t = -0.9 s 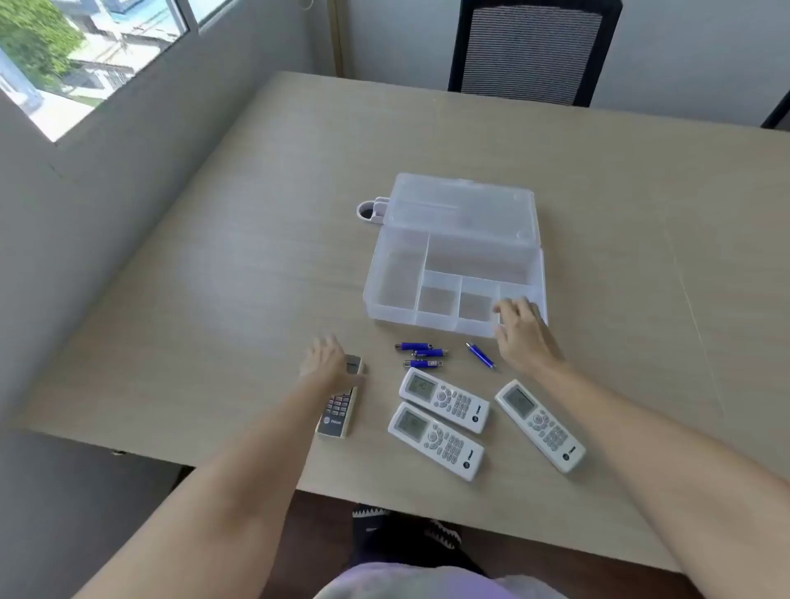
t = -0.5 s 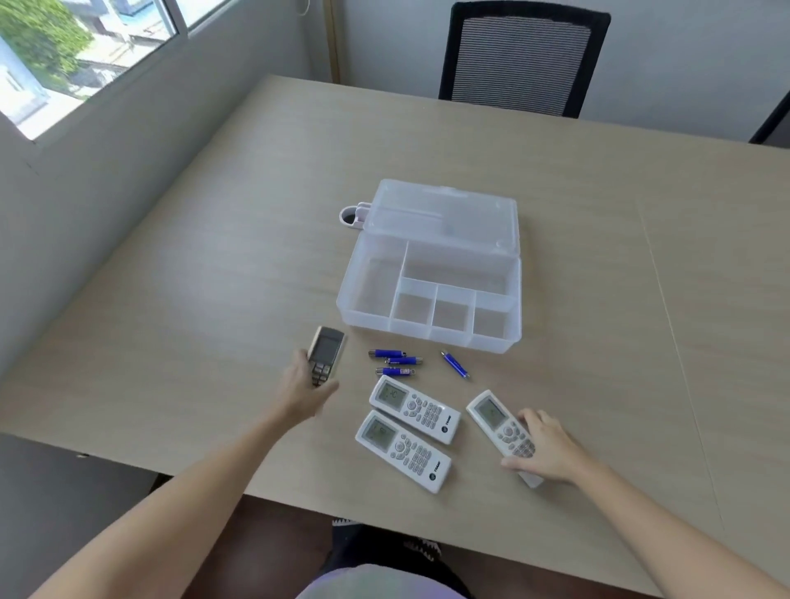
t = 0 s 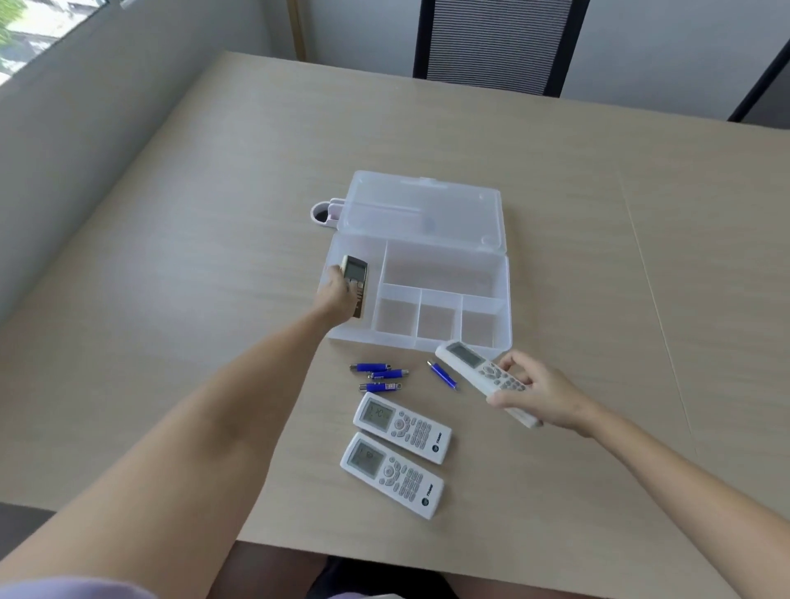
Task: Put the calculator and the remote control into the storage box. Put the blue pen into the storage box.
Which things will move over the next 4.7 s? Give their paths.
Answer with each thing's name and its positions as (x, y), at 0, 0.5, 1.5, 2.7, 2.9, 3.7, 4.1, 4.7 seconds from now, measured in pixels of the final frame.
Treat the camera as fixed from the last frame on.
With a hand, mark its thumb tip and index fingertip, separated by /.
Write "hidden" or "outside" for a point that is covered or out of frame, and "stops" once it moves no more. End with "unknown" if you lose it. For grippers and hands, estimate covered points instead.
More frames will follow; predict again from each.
dark gray calculator-like remote: (353, 287) (364, 300) stops
white remote control: (488, 379) (446, 271) (422, 284) hidden hidden hidden hidden hidden
white remote control: (402, 427) (402, 427) (404, 427) (435, 274) (422, 281) (433, 287) hidden hidden
white remote control: (393, 474) (393, 474) (393, 474) (361, 273) (364, 274) (427, 269) stops
left hand: (351, 282)/(345, 281) (347, 309)/(348, 304) (373, 429)/(369, 421) (347, 286)/(352, 289) (348, 288)/(350, 298) (413, 256)/(413, 261) (410, 264)/(412, 265) (353, 373)/(363, 373)
right hand: (491, 403)/(499, 381) (452, 276)/(453, 262) (419, 444)/(424, 413) (463, 273)/(456, 266) (449, 274)/(439, 273) (502, 313)/(514, 284) (500, 324)/(517, 281) (449, 390)/(437, 378)

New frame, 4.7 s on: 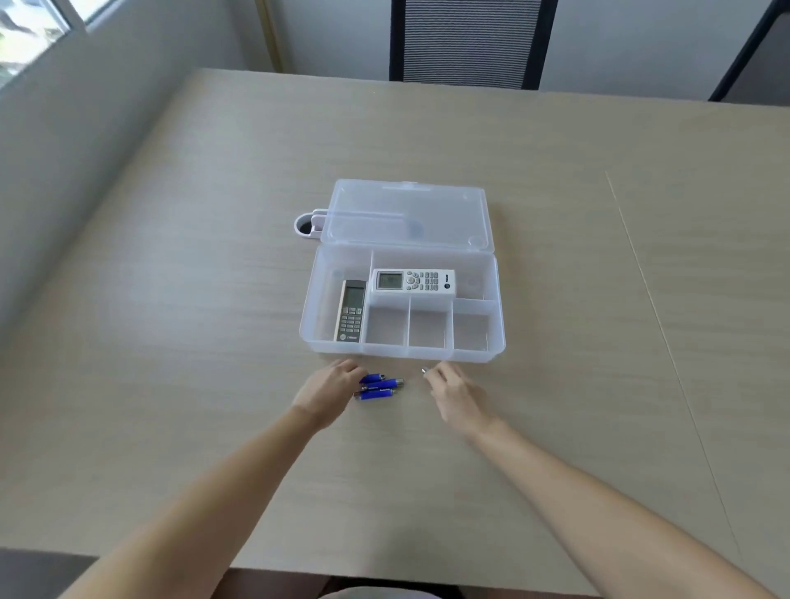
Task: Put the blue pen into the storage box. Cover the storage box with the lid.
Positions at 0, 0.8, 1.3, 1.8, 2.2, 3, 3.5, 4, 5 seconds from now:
blue pen: (426, 373) (444, 365) (393, 369) (483, 312) (485, 322) (483, 332) (483, 332) (483, 332) hidden
blue pen: (384, 384) (384, 384) (392, 374) (484, 316) (485, 326) (478, 329) (474, 330) (474, 330) hidden
pair of blue pens: (373, 387) (377, 391) (325, 389) (388, 306) (410, 307) (443, 321) (463, 329) (463, 329) hidden
clear storage box with hinged lid: (406, 270) (406, 270) (406, 270) (406, 270) (406, 270) (406, 270) (406, 270) (412, 267) (408, 291)
left hand: (346, 386)/(357, 385) (370, 397)/(364, 389) (316, 402)/(306, 413) (388, 320)/(389, 329) (412, 321)/(415, 325) (465, 333)/(466, 329) (379, 340)/(326, 300) (386, 330)/(323, 291) (348, 323)/(294, 303)
right hand: (445, 396)/(432, 385) (444, 372)/(440, 375) (394, 379)/(407, 369) (482, 320)/(489, 329) (485, 332)/(488, 335) (497, 326)/(498, 322) (488, 282)/(499, 273) (469, 243)/(487, 239) (497, 294)/(485, 294)

